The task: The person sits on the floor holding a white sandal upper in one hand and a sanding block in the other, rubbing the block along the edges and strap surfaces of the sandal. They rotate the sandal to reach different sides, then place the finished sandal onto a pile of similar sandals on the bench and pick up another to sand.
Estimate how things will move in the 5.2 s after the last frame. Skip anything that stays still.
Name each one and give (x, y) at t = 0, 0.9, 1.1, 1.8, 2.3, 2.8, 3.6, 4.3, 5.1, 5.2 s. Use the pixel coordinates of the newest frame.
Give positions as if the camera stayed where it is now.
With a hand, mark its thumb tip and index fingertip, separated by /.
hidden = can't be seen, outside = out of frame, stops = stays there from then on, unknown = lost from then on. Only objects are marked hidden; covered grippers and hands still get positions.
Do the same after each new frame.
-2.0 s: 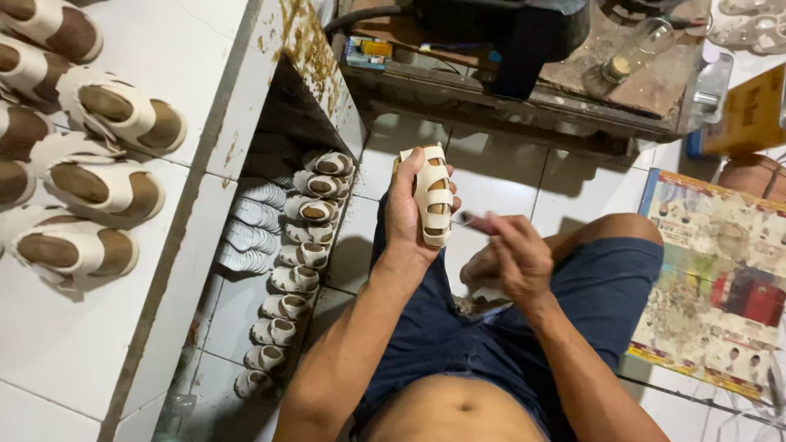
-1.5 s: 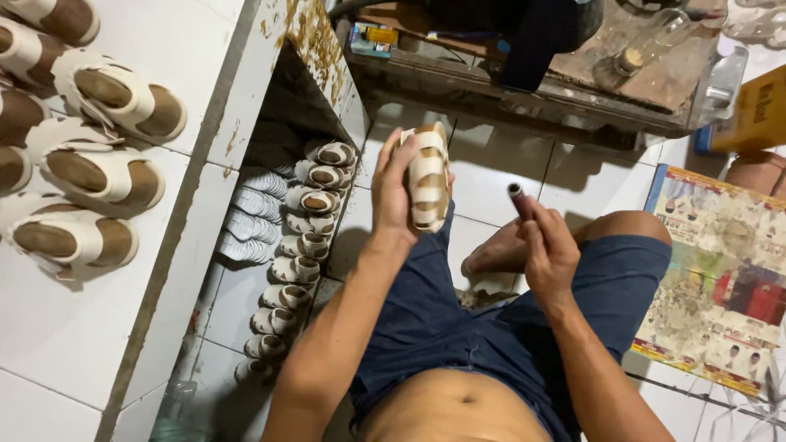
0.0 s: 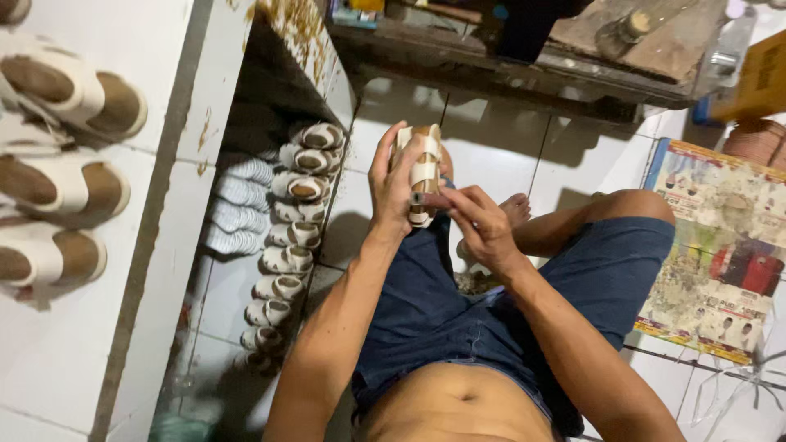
dark red tubular sanding tool: (434, 200) (430, 184) (472, 169) (472, 160) (439, 154) (483, 152) (483, 259) (580, 157) (452, 142) (370, 171)
white strapped sandal on brown last: (420, 174) (425, 184) (422, 183) (422, 187) (420, 188) (440, 204) (441, 186) (299, 217) stops
left hand: (416, 141)/(407, 121) (427, 149)/(422, 124) (426, 149)/(420, 127) (425, 154)/(421, 133) (428, 154)/(424, 127) (457, 158)/(453, 140) (371, 128)/(438, 133) (275, 193)/(283, 194) (288, 250)/(277, 256) (300, 288)/(290, 293)
right hand: (460, 214)/(451, 192) (463, 198)/(458, 174) (479, 181)/(477, 155) (479, 175)/(477, 151) (459, 181)/(461, 153) (478, 174)/(463, 178) (456, 227)/(470, 206) (557, 170)/(572, 150) (456, 162)/(442, 154) (385, 186)/(373, 179)

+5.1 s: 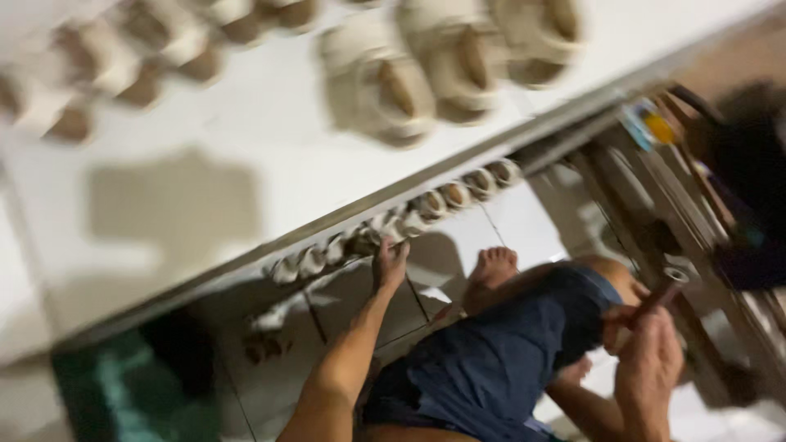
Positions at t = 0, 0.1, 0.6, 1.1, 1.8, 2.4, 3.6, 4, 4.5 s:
dark red tubular sanding tool: (658, 298) (573, 253) (528, 235) (615, 296) (741, 385) (720, 376) (639, 326) (638, 334) (619, 309)
white strapped sandal on brown last: (275, 339) (275, 339) (261, 333) (290, 324) (610, 227) outside (612, 279) (613, 286) (617, 287)
white strapped sandal on brown last: (254, 345) (254, 345) (237, 344) (266, 335) (592, 193) outside outside stops
left hand: (416, 228)/(396, 220) (388, 259)/(371, 253) (270, 327)/(243, 334) (305, 315)/(288, 320) (599, 273)/(578, 217) outside (657, 262)/(646, 278) (656, 270)/(649, 281) (666, 271)/(655, 280)
right hand: (647, 315)/(633, 296) (576, 276)/(563, 258) (533, 277)/(530, 254) (660, 279)/(650, 279) (733, 406)/(710, 380) (712, 390)/(691, 370) (637, 336)/(653, 316) (634, 347)/(654, 330) (620, 348)/(637, 330)

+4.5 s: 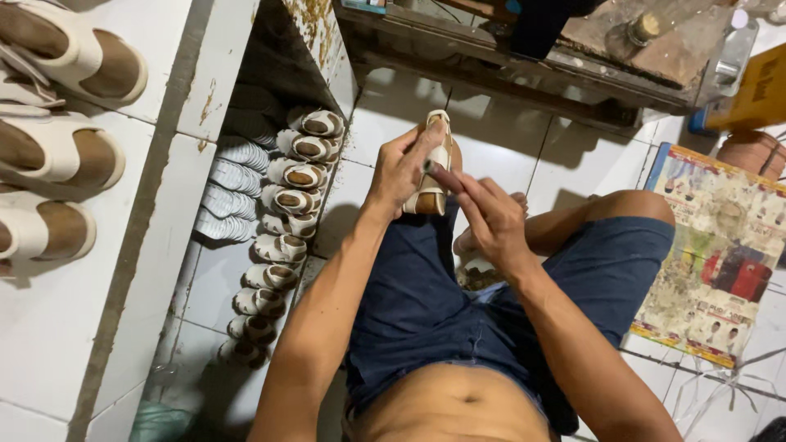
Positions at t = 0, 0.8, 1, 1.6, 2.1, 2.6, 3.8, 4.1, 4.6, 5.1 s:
dark red tubular sanding tool: (446, 178) (463, 176) (465, 146) (467, 173) (449, 160) (484, 160) (519, 137) (477, 137) (483, 151) (482, 157)
white strapped sandal on brown last: (431, 163) (430, 167) (434, 166) (432, 166) (435, 170) (432, 175) (442, 131) (459, 135) (459, 139) (448, 143)
left hand: (438, 125)/(450, 132) (426, 123)/(446, 145) (432, 122)/(451, 141) (429, 125)/(446, 146) (433, 127)/(449, 139) (433, 141)/(448, 152) (458, 169)/(456, 100) (470, 176)/(478, 111) (469, 177)/(479, 118) (459, 180)/(470, 121)
right hand: (471, 205)/(469, 182) (473, 182)/(475, 159) (481, 178)/(484, 154) (470, 180)/(469, 158) (467, 189)/(467, 164) (487, 172)/(488, 144) (522, 165)/(524, 139) (487, 160)/(493, 128) (490, 165)/(492, 138) (489, 171)/(493, 144)

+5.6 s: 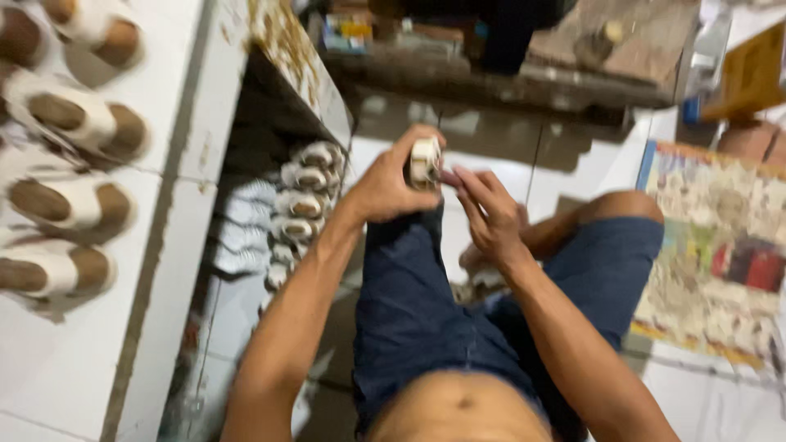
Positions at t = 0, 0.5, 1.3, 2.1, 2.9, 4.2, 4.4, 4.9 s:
dark red tubular sanding tool: (452, 179) (461, 184) (438, 184) (467, 199) (496, 121) (449, 172) (410, 196) (449, 212)
white strapped sandal on brown last: (424, 163) (422, 168) (432, 185) (433, 189) (469, 186) (404, 183) (405, 185) (407, 189)
left hand: (440, 203)/(444, 148) (438, 198)/(440, 145) (439, 212)/(446, 158) (442, 218)/(449, 161) (487, 168)/(440, 123) (390, 148)/(402, 154) (396, 156)/(408, 161) (397, 161)/(406, 163)
right hand: (462, 189)/(460, 166) (468, 192)/(466, 168) (464, 201)/(462, 176) (476, 210)/(473, 186) (490, 145)/(480, 126) (458, 200)/(454, 176) (440, 218)/(437, 190) (460, 222)/(452, 196)

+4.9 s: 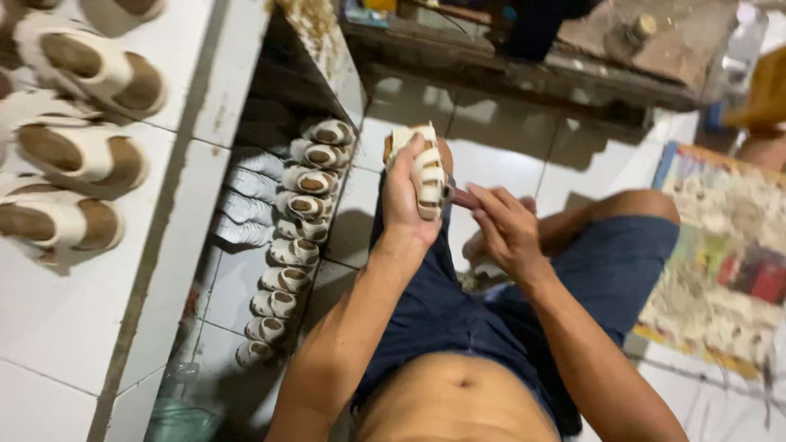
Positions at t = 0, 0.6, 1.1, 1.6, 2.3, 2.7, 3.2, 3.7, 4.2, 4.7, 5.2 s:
dark red tubular sanding tool: (463, 198) (454, 211) (450, 187) (439, 197) (430, 180) (432, 183) (466, 181) (480, 166) (439, 152) (454, 169) (489, 165)
left hand: (415, 141)/(424, 143) (420, 138)/(439, 149) (415, 131)/(407, 115) (413, 137)/(407, 118) (417, 139)/(423, 127) (422, 139)/(427, 128) (423, 140)/(426, 128) (423, 147)/(427, 137) (427, 147)/(430, 135) (422, 146)/(424, 134) (435, 150)/(433, 139)
right hand: (473, 208)/(468, 181) (474, 222)/(471, 197) (463, 206)/(461, 180) (462, 212)/(458, 189) (458, 200)/(454, 174) (461, 201)/(454, 173) (478, 195)/(474, 170) (487, 179)/(487, 151) (466, 178)/(465, 151) (468, 187)/(471, 161) (488, 186)/(494, 158)

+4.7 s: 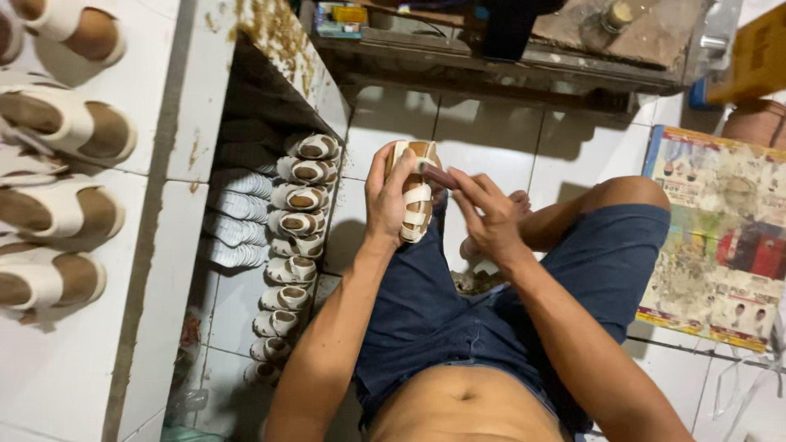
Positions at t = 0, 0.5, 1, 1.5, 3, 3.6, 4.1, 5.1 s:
dark red tubular sanding tool: (438, 176) (473, 168) (512, 159) (474, 237) (532, 175) (550, 197) (511, 185) (469, 164)
white strapped sandal on brown last: (415, 192) (413, 185) (423, 149) (415, 186) (323, 229) (303, 254) (283, 246) (283, 246)
white strapped sandal on brown last: (69, 23) (69, 23) (69, 23) (69, 23) (69, 23) (69, 23) (69, 23) (407, 166)
left hand: (403, 156)/(405, 143) (417, 158)/(415, 146) (340, 126)/(396, 93) (370, 129)/(417, 140) (297, 224)/(307, 216) (272, 239)/(266, 251) (253, 103)/(239, 82) (407, 142)/(417, 136)
right hand: (454, 192)/(454, 166) (473, 189)/(477, 161) (460, 188)/(462, 168) (442, 225)/(465, 189) (507, 192)/(504, 173) (529, 209)/(530, 200) (496, 196)/(495, 178) (481, 185)/(470, 167)

